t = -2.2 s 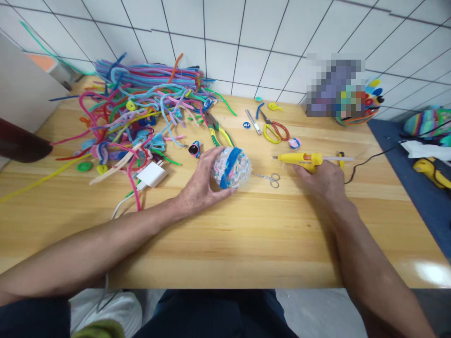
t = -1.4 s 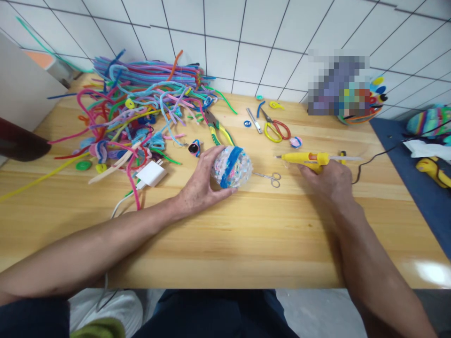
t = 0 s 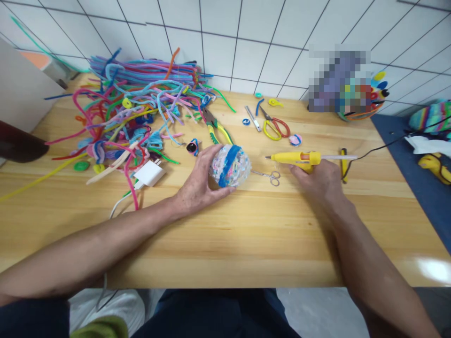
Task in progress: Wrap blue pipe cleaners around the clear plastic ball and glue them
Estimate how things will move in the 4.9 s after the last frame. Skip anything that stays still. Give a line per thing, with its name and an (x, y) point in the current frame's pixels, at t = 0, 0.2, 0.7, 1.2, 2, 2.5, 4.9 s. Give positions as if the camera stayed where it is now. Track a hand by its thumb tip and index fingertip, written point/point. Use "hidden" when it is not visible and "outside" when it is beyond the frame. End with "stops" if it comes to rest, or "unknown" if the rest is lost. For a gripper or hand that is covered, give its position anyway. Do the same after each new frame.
yellow hot glue gun: (303, 160) (322, 153) (344, 144) (319, 155) (334, 149) (335, 131) (329, 139)
right hand: (291, 166)/(299, 167) (301, 159)/(303, 161) (328, 152)/(327, 151) (309, 162)/(313, 162) (319, 155)/(320, 159) (323, 140)/(324, 144) (320, 151)/(328, 145)

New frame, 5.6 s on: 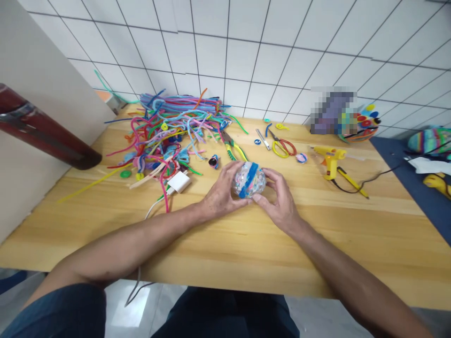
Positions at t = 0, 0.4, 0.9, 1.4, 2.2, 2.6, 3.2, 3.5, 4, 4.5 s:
clear plastic ball with blue band: (249, 180) (247, 183) (248, 184) (249, 184) (247, 184) (244, 189) (244, 191) (244, 192) (245, 193) (244, 189)
left hand: (252, 202)/(246, 164) (248, 197)/(245, 166) (252, 206)/(245, 167) (256, 213)/(247, 166) (251, 202)/(241, 164) (247, 193)/(240, 174) (237, 185)/(237, 178) (240, 192)/(238, 180) (245, 198)/(246, 171) (246, 197)/(246, 170)
right hand: (253, 194)/(261, 171) (253, 197)/(256, 173) (250, 201)/(256, 173) (253, 202)/(261, 173) (253, 203)/(260, 173) (252, 205)/(255, 178) (247, 215)/(254, 183) (247, 212)/(253, 184) (247, 210)/(253, 177) (246, 207)/(256, 173)

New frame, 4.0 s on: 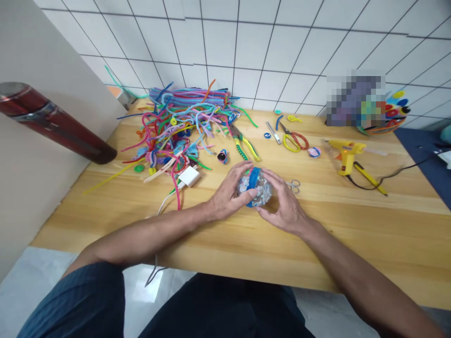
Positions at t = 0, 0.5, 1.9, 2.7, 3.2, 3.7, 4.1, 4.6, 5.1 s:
left hand: (255, 194)/(256, 166) (256, 192)/(256, 165) (261, 202)/(254, 161) (259, 199)/(253, 162) (259, 198)/(254, 162) (257, 194)/(254, 162) (257, 192)/(249, 159) (262, 195)/(249, 160) (262, 203)/(255, 162)
right hand: (256, 205)/(263, 173) (255, 202)/(267, 169) (255, 200)/(268, 166) (255, 199)/(268, 166) (255, 201)/(268, 167) (256, 200)/(268, 169) (255, 199)/(270, 167) stops

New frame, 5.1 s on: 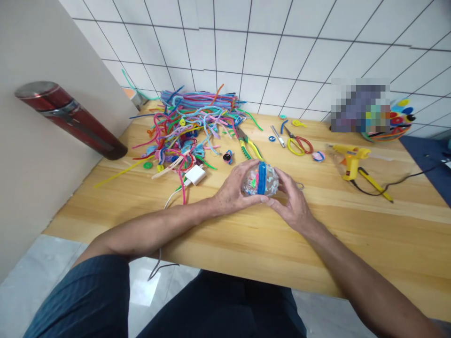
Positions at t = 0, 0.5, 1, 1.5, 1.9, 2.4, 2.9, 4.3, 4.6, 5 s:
clear plastic ball with blue band: (261, 179) (259, 182) (259, 181) (258, 180) (259, 179) (259, 179) (257, 180) (249, 186) stops
left hand: (267, 202)/(260, 162) (263, 194)/(260, 161) (264, 197)/(259, 160) (263, 193)/(255, 159) (265, 200)/(259, 161) (263, 198)/(261, 163) (260, 187)/(252, 163) unknown
right hand: (263, 200)/(273, 167) (261, 199)/(272, 168) (260, 199)/(270, 168) (262, 197)/(272, 168) (260, 198)/(272, 167) (261, 197)/(273, 167) (262, 197)/(276, 167) (263, 197)/(275, 169) (262, 199)/(274, 169) (255, 205)/(267, 171)

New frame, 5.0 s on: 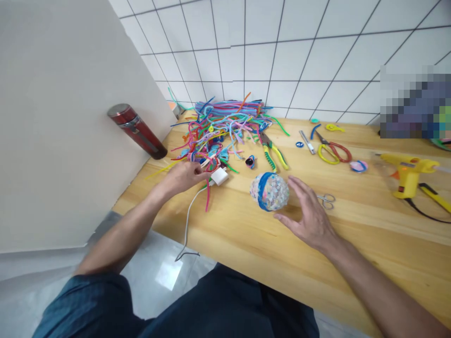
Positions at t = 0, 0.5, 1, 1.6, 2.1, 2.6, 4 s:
clear plastic ball with blue band: (270, 192) (269, 191) (269, 191) (231, 186) stops
pink pipe cleaner: (209, 188) (207, 184) (193, 158) (236, 177) (280, 161) (309, 146) (315, 134)
light blue charm with dark tassel: hidden hidden hidden hidden hidden (266, 176) (294, 208)
left hand: (211, 172)/(200, 178) (212, 173)/(203, 180) (201, 158)/(191, 165) (235, 169)/(233, 173) (233, 164)/(235, 167) (232, 158)/(235, 157) (288, 199)/(290, 194)
right hand: (274, 212)/(289, 179) (273, 210)/(286, 179) (274, 209)/(289, 177) (240, 182)/(235, 175) (304, 155)/(294, 160) (335, 143)/(325, 147) (301, 171)/(299, 191)

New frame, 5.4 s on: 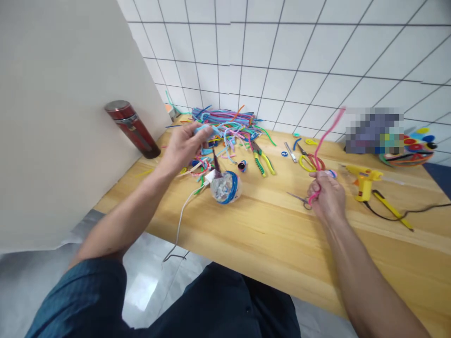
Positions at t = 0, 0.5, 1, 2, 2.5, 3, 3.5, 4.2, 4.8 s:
clear plastic ball with blue band: (226, 187) (226, 187) (226, 187) (230, 187) (238, 188) (238, 200) stops
pink pipe cleaner: (317, 152) (288, 170) stops
cream pipe cleaner: (187, 171) (187, 171) (187, 171) (203, 160) (212, 155) (250, 146) (251, 135) (252, 143) (283, 131)
light blue charm with dark tassel: (213, 146) (171, 158) (168, 161) (163, 166) (163, 166) (163, 166) (163, 166) (163, 166) hidden
light blue charm with dark tassel: hidden hidden hidden hidden (222, 158) (263, 164) (257, 166) (262, 170) (220, 151)
left hand: (213, 129)/(208, 144) (175, 160)/(171, 162) unknown
right hand: (315, 169)/(310, 175) (300, 175)/(306, 172) (295, 179)/(298, 174) (223, 201)/(231, 175) (244, 184)/(254, 160) (267, 147)/(268, 155) (267, 151)/(269, 163) (267, 153)/(267, 163) (295, 142)/(295, 154)

